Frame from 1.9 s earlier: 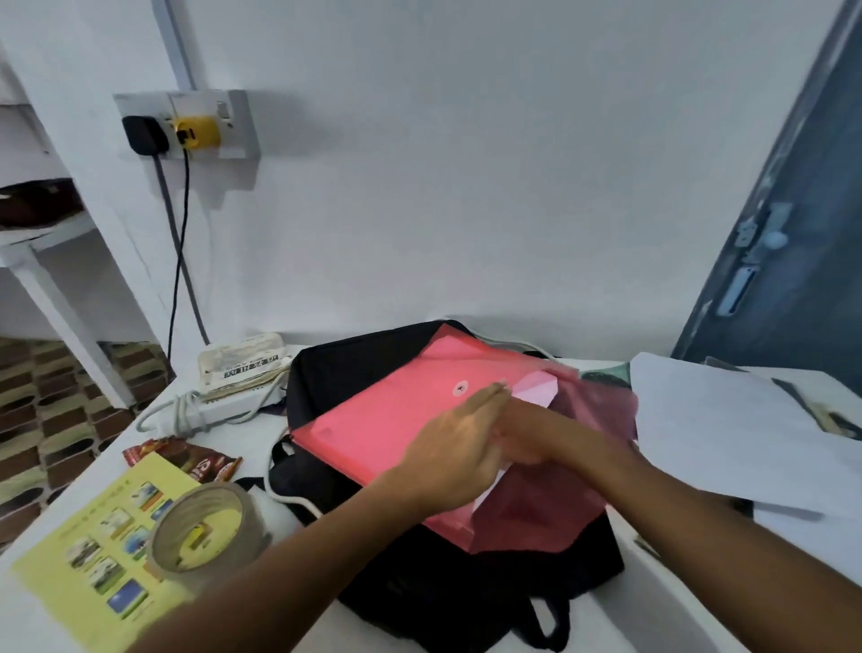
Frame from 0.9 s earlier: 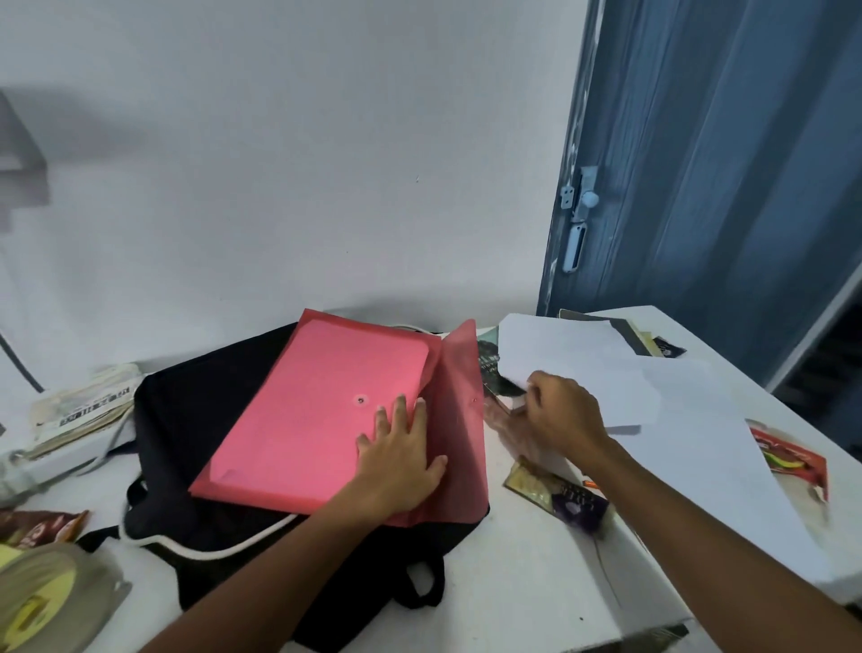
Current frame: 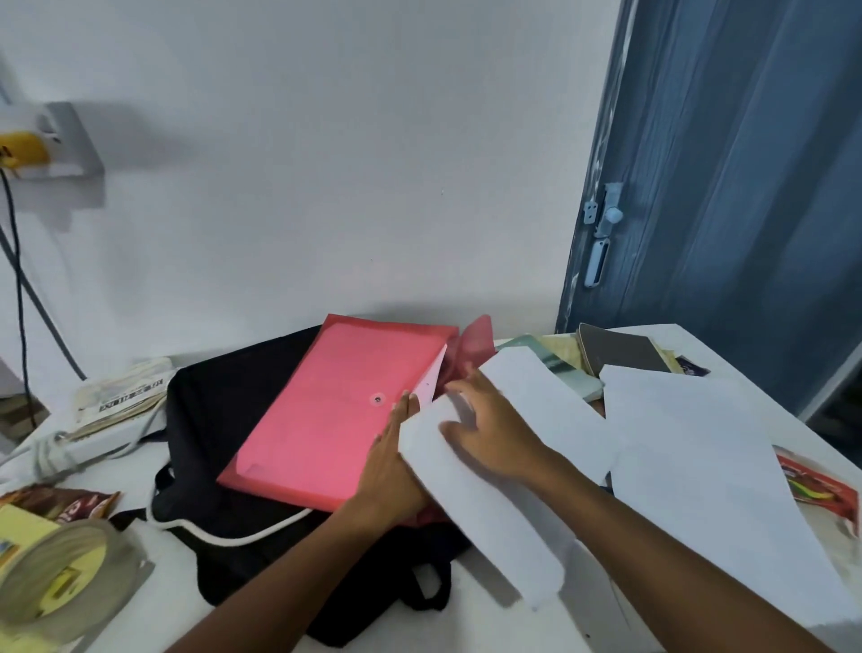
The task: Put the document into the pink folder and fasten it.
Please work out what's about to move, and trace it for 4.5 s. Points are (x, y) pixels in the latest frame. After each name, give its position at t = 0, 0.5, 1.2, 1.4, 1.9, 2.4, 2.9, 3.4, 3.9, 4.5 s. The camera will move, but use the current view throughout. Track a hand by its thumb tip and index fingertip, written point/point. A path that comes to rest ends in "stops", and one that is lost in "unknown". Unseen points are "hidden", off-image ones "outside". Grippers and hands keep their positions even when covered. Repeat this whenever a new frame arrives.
pink plastic string-tie folder: (353, 411) (354, 407) (346, 412) (349, 413) (349, 413) (361, 411) (368, 409) (368, 415) (373, 418) (392, 418)
white paper sheet: (509, 458) (513, 467) (489, 464) (496, 456) (510, 455) (543, 460) (503, 424) (451, 426) (434, 426) (438, 418)
left hand: (448, 455)/(421, 398) (401, 449)/(418, 393) (417, 471)/(402, 399) (419, 473)/(400, 402) (411, 470)/(402, 408) (390, 448)/(405, 390) (397, 447)/(412, 388) (391, 453)/(413, 389) (381, 452)/(404, 387) (384, 450)/(407, 378)
right hand: (438, 421)/(442, 392) (421, 458)/(420, 422) (531, 414)/(567, 368) (560, 415)/(615, 393) (544, 444)/(540, 411) (564, 423)/(551, 405) (544, 388)/(534, 379) (465, 411)/(462, 390) (445, 445)/(444, 439) (430, 444)/(428, 423)

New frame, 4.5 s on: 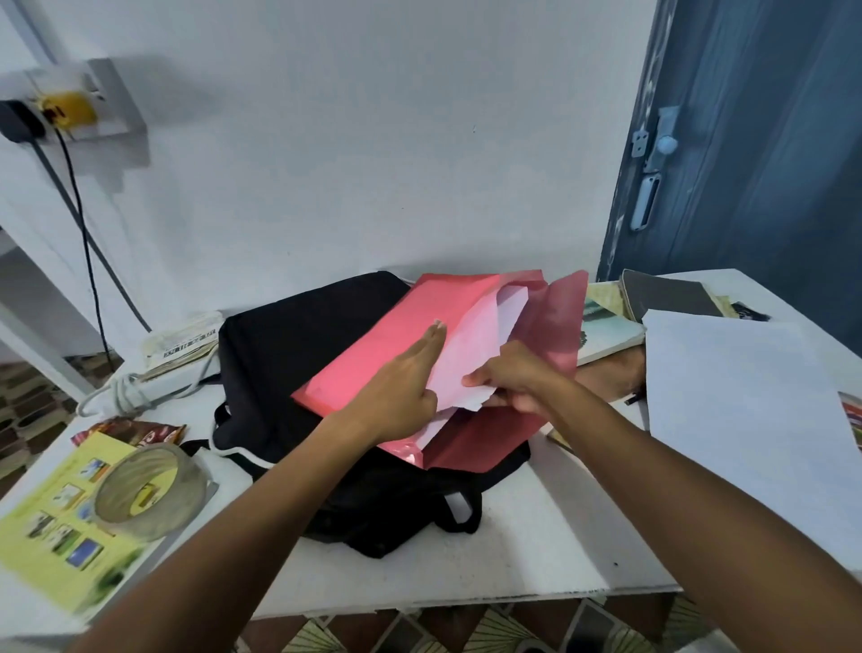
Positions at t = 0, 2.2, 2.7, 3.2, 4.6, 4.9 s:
pink plastic string-tie folder: (424, 357) (418, 381) (427, 368) (437, 352) (457, 346) (457, 342)
white paper sheet: (469, 353) hidden hidden (494, 343) hidden hidden
white paper sheet: (754, 417) (754, 417) (754, 417) (754, 417) (642, 387) (673, 416)
left hand: (418, 387)/(439, 319) (359, 400)/(405, 328) (355, 372)/(396, 302) (439, 378)/(479, 337) (545, 415)/(529, 361) (534, 418)/(493, 329)

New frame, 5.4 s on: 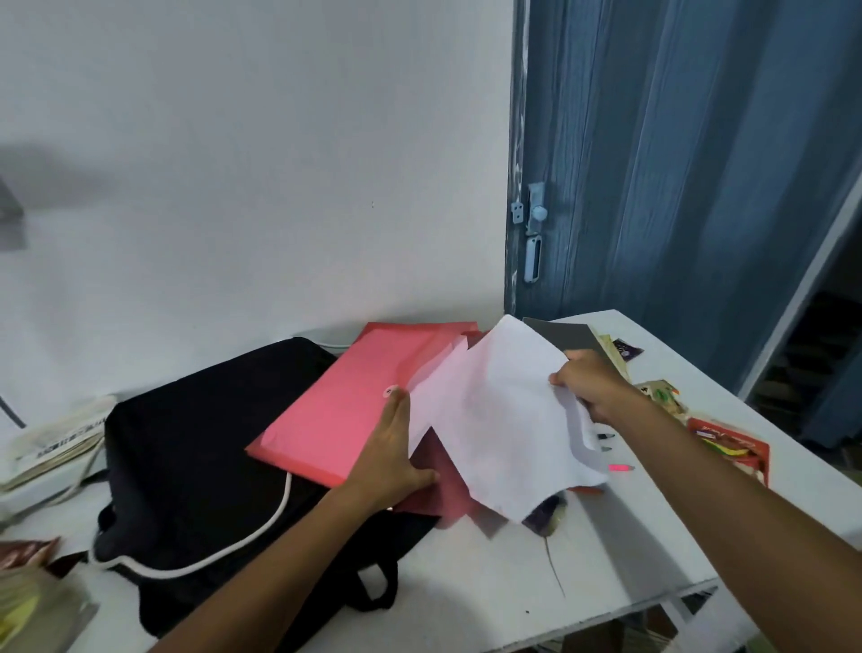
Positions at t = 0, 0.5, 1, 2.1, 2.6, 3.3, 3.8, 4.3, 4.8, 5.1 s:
pink plastic string-tie folder: (357, 404) (348, 408) (350, 412) (389, 415) (378, 438) (426, 405) (350, 347) (321, 372) (315, 494) (319, 501)
white paper sheet: (509, 417) (460, 418) (440, 441) (448, 393) (416, 433) hidden hidden hidden hidden hidden
left hand: (436, 472)/(404, 384) (378, 433)/(393, 388) (379, 439)/(397, 399) (398, 441)/(410, 392) (383, 455)/(394, 404) (370, 390)/(380, 357) (262, 255)/(238, 195) (192, 362)/(195, 334) (170, 473)/(176, 385) (268, 481)/(293, 454)
right hand: (558, 382)/(545, 377) (490, 392)/(494, 383) (469, 427)/(472, 415) (434, 417)/(426, 419) (457, 389)/(463, 402) (484, 351)/(459, 324) (389, 220)/(349, 218) (278, 245)/(289, 236) (305, 434)/(300, 436) (305, 448)/(305, 458)

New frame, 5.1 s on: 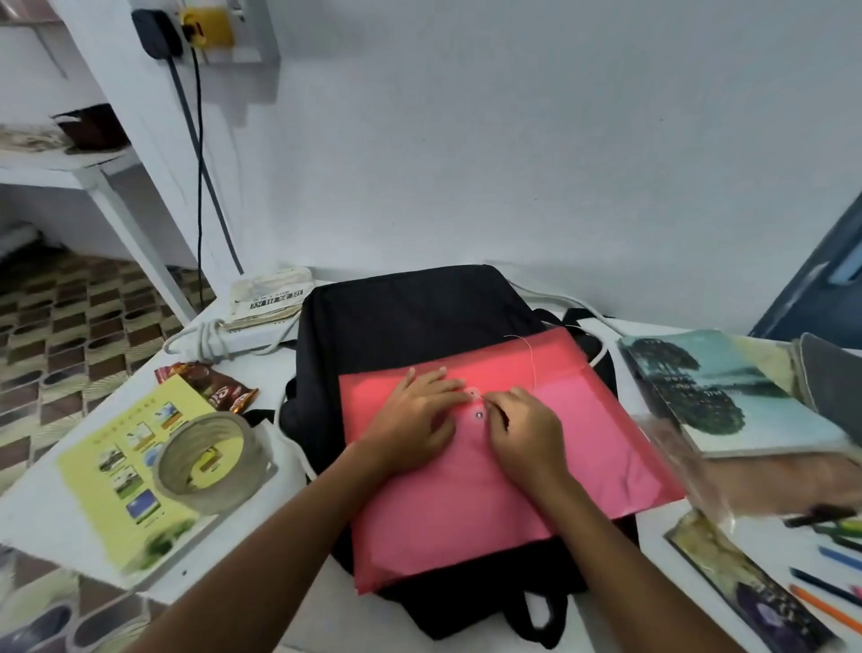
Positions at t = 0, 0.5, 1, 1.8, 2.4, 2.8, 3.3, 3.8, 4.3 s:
pink plastic string-tie folder: (492, 464) (492, 454) (505, 448) (500, 429) (500, 431) (500, 429) (493, 415) (487, 407) (494, 402)
left hand: (448, 423)/(470, 399) (455, 404)/(465, 391) (481, 387)/(475, 349) (496, 379)/(487, 339) (489, 373)/(490, 339) (488, 370)/(490, 338) (464, 347)/(482, 333) (477, 376)/(484, 330) (461, 364)/(455, 353)
right hand: (493, 403)/(483, 410) (492, 397)/(486, 394) (511, 360)/(503, 365) (503, 384)/(506, 390) (530, 420)/(523, 418) (505, 419)/(493, 417) (459, 370)/(465, 378) (467, 365)/(472, 372) (476, 348)/(483, 355)

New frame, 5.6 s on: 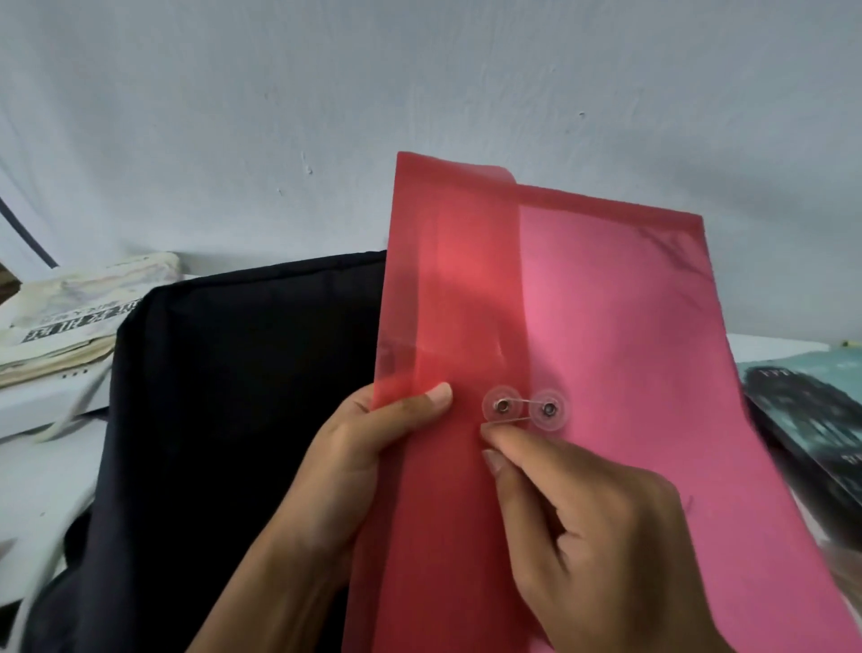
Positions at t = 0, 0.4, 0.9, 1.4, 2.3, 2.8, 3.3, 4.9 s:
pink plastic string-tie folder: (579, 431) (568, 444) (568, 457) (559, 490) (538, 482) (544, 471) (542, 479) (569, 559)
left hand: (459, 404)/(482, 404) (438, 387)/(460, 388) (463, 421)/(466, 400) (467, 444)/(459, 421) (421, 378)/(446, 394) (428, 391)/(451, 387) (433, 400)/(449, 383) (447, 454)/(474, 437)
right hand: (501, 450)/(479, 438) (472, 471)/(464, 473) (475, 473)/(463, 485) (460, 509)/(446, 489) (446, 423)/(457, 396) (496, 436)/(519, 431) (533, 419)/(542, 442) unknown

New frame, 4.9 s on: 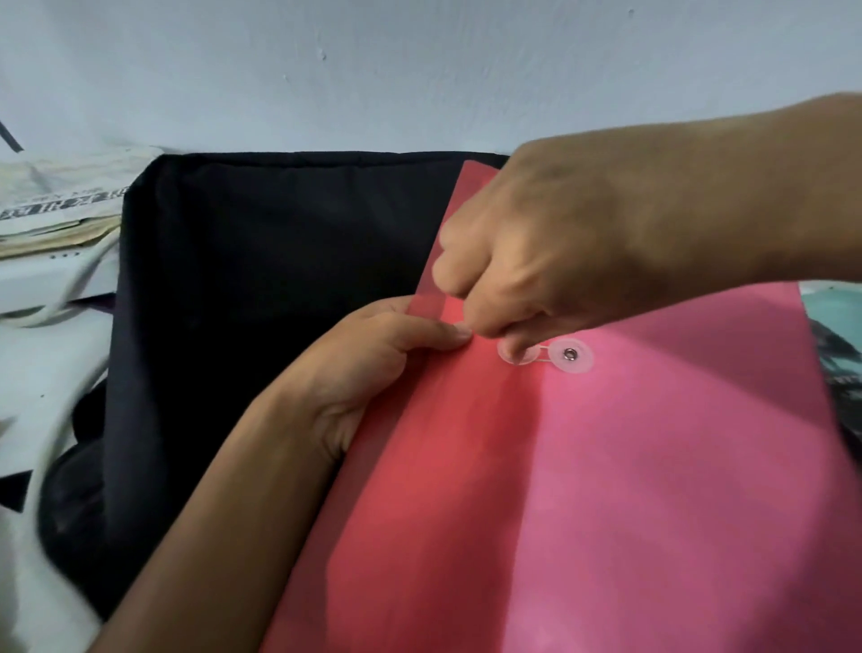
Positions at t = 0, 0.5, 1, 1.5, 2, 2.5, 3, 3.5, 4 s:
pink plastic string-tie folder: (586, 444) (582, 458) (570, 456) (591, 452) (588, 447) (589, 419) (591, 413) (594, 406) (585, 412)
left hand: (475, 348)/(496, 339) (479, 371)/(495, 358) (445, 352)/(488, 346) (508, 409)/(514, 357) (504, 402)/(511, 349) (494, 358)/(498, 326) (497, 354)/(498, 328) (498, 349)/(496, 325) (497, 351)/(496, 321)

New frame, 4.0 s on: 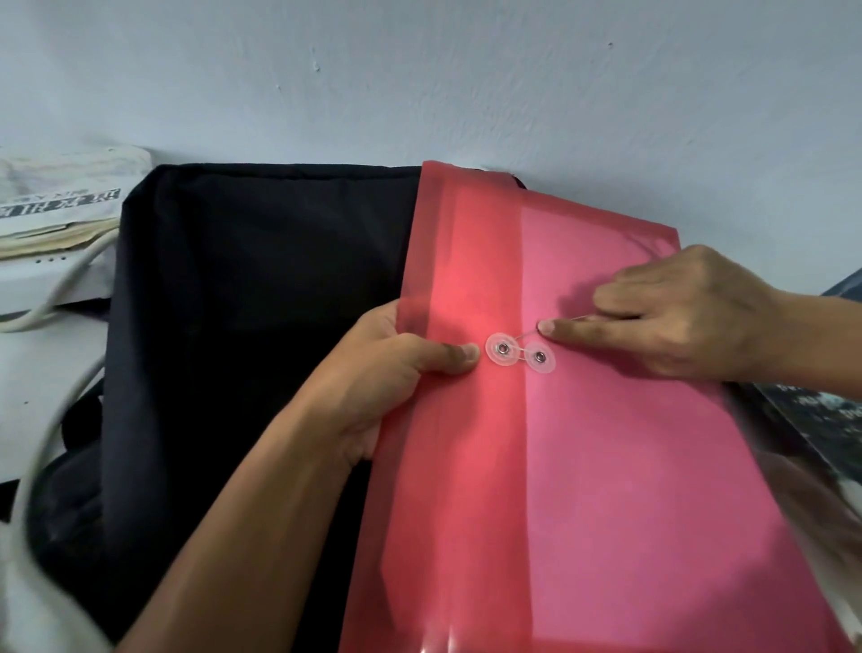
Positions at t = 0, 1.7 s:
pink plastic string-tie folder: (566, 417) (574, 464)
left hand: (484, 360)/(484, 332) (466, 381)/(481, 353)
right hand: (583, 315)/(540, 317) (461, 421)/(470, 405)

